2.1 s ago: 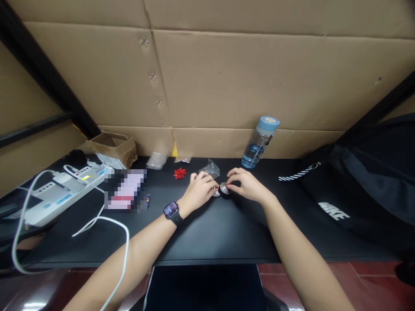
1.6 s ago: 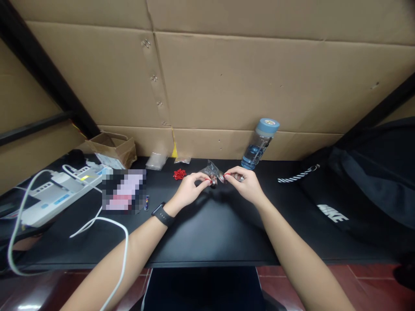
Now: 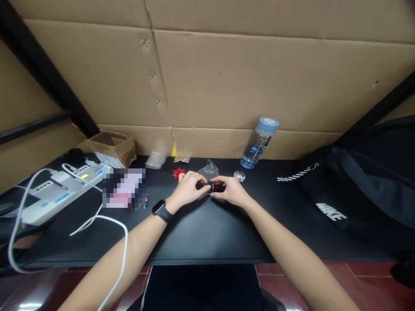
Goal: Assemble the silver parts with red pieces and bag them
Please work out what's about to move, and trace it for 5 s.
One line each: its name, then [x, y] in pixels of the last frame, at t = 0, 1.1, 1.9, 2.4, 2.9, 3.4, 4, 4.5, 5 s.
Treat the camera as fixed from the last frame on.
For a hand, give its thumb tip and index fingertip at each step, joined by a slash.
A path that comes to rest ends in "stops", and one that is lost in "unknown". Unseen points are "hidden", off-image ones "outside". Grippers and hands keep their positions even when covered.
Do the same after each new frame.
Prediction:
silver disc with red piece: [212, 187] [238, 174] [227, 184] [224, 186] [219, 187] [216, 186] [215, 182] hidden hidden
silver disc with red piece: [215, 187] [240, 174] [229, 184] [226, 186] [220, 187] [218, 186] [216, 182] stops
small clear plastic bag: [209, 170] [206, 174] [211, 177] [213, 178] [212, 177] [210, 176] [210, 177] [211, 179] [214, 181]
left hand: [209, 185]/[206, 185] [215, 188]/[214, 179] [213, 197]/[220, 191] [213, 200]/[221, 193] [213, 201]/[221, 193] [212, 201]/[220, 193] [211, 201]/[220, 193] [210, 204]/[221, 198] [209, 204]/[219, 197]
right hand: [212, 195]/[210, 182] [233, 179]/[233, 170] [224, 191]/[222, 184] [222, 193]/[224, 187] [222, 190]/[220, 186] [221, 188]/[216, 187] [220, 185]/[221, 183] [218, 183]/[220, 178] [219, 183]/[220, 179]

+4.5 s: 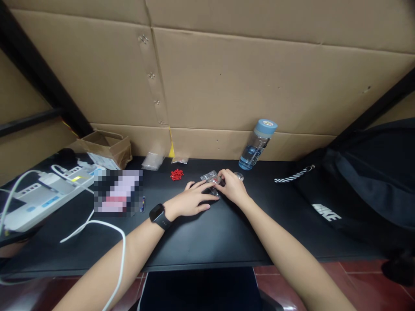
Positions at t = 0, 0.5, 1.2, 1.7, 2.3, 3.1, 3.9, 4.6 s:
silver disc with red piece: [215, 182] [215, 182] [211, 181] [210, 183] [209, 186] [207, 189] [207, 184] [204, 177]
small clear plastic bag: [210, 181] [213, 183] [210, 185] [209, 183] [209, 185] [206, 188] [206, 183] [203, 176]
left hand: [209, 206]/[219, 199] [208, 206]/[218, 198] [201, 188]/[206, 184] [203, 183]/[202, 186] [204, 183]/[198, 190] [208, 190]/[208, 188] [201, 184]/[200, 187] [158, 160]/[159, 160]
right hand: [216, 184]/[219, 179] [217, 184]/[219, 181] [222, 188]/[218, 181] [217, 184]/[217, 186] [216, 187]/[220, 194] [210, 193]/[206, 185] [213, 182]/[211, 173] [207, 176]/[205, 177]

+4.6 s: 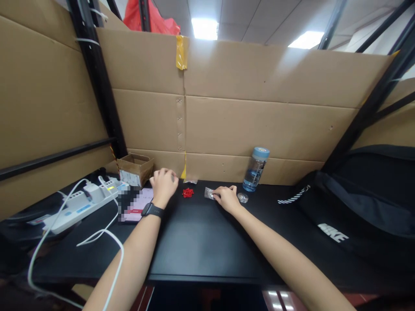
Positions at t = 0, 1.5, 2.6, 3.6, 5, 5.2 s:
silver disc with red piece: [212, 194] [204, 182] [204, 182] [204, 182] hidden hidden
small clear plastic bag: [211, 194] [205, 182] stops
silver disc: hidden [241, 196] [241, 189] [238, 190] [219, 196] [218, 196]
small red piece: hidden hidden hidden [182, 188] [216, 196] [216, 196]
left hand: [176, 176]/[176, 177] [184, 196]/[187, 191] [183, 186]/[186, 186] [181, 190]/[183, 189] [217, 197]/[217, 198] [217, 197]/[217, 197]
right hand: [215, 194]/[212, 195] [241, 199]/[239, 194] [240, 192]/[239, 184] [238, 194]/[236, 189] [221, 204]/[220, 189] [221, 204]/[220, 189]

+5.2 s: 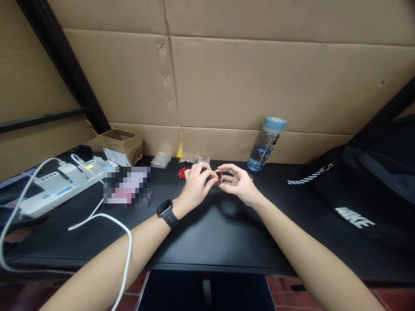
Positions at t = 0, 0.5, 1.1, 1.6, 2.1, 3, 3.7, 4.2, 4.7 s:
silver disc: [219, 177] [217, 177] [218, 178] [226, 187] [218, 192] [218, 200] stops
small red piece: [216, 177] [215, 177] [217, 177] [227, 183] [220, 188] [220, 196] stops
left hand: [216, 178]/[216, 179] [215, 178]/[215, 179] [215, 178]/[216, 179] [212, 176]/[215, 175] [218, 188]/[219, 189] [198, 169]/[199, 169] [179, 173]/[181, 171] [179, 169]/[182, 168] [180, 170]/[179, 171]
right hand: [221, 187]/[220, 169] [219, 186]/[222, 174] [219, 178]/[218, 186] [227, 182]/[229, 187] [223, 183]/[224, 188] [247, 182]/[244, 174] [248, 179]/[245, 171] stops

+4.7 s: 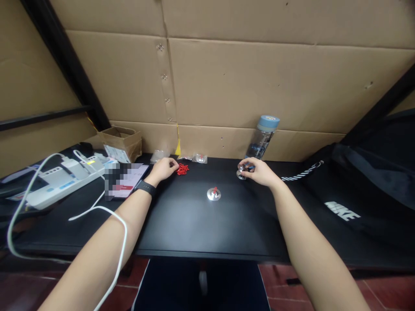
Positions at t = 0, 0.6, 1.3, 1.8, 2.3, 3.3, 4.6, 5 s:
silver disc: [241, 168] [221, 169] [214, 172] [213, 171] [215, 173] [223, 191] stops
small red piece: [178, 166] [209, 168] [211, 172] [211, 171] [213, 172] [226, 189] stops
small clear plastic bag: hidden hidden hidden hidden hidden hidden [157, 155] [143, 150]
left hand: [179, 166]/[177, 168] [208, 169]/[210, 168] [210, 172]/[211, 174] [209, 173]/[210, 174] [212, 174]/[211, 173] [215, 189]/[215, 189] [155, 155]/[157, 157] [137, 144]/[140, 147]
right hand: [242, 173]/[240, 167] [221, 177]/[220, 162] [212, 181]/[213, 165] [212, 181]/[215, 167] [217, 173]/[217, 181] [227, 185]/[229, 192] stops

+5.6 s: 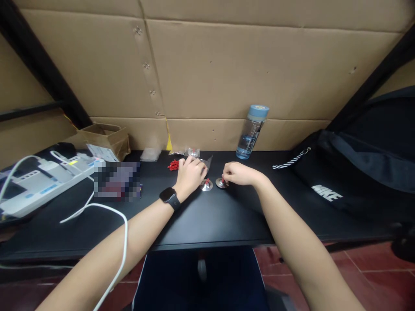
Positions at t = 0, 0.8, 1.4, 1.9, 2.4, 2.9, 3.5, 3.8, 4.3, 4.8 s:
silver disc: [206, 185] [206, 185] [208, 185] [207, 185] [208, 180] [208, 164] [206, 175] [209, 174] [221, 164] [236, 153]
silver disc: [222, 183] [221, 183] [221, 183] [223, 183] [216, 177] [209, 164] [208, 175] [210, 174] [222, 164] [238, 153]
small red piece: [224, 181] [223, 180] [224, 180] hidden hidden hidden [212, 176] [213, 175] [226, 165] [243, 154]
small clear plastic bag: [206, 164] [206, 168] [213, 160] [213, 160] [213, 160] [213, 160] [213, 160] [213, 160] [213, 160] [216, 163]
left hand: [208, 168]/[206, 171] [199, 165]/[199, 169] [210, 182]/[209, 183] [208, 180]/[208, 184] [206, 174]/[207, 178] [204, 164]/[206, 165] [203, 175]/[204, 175] [205, 176]/[206, 177] [205, 175]/[203, 164] [215, 177]/[218, 165]
right hand: [226, 177]/[227, 183] [223, 178]/[227, 184] [219, 180]/[228, 184] [222, 183]/[230, 183] [220, 175]/[225, 179] [210, 163]/[211, 169] [209, 183]/[205, 170] [208, 184]/[205, 172] [220, 173]/[221, 161] [234, 161]/[236, 150]

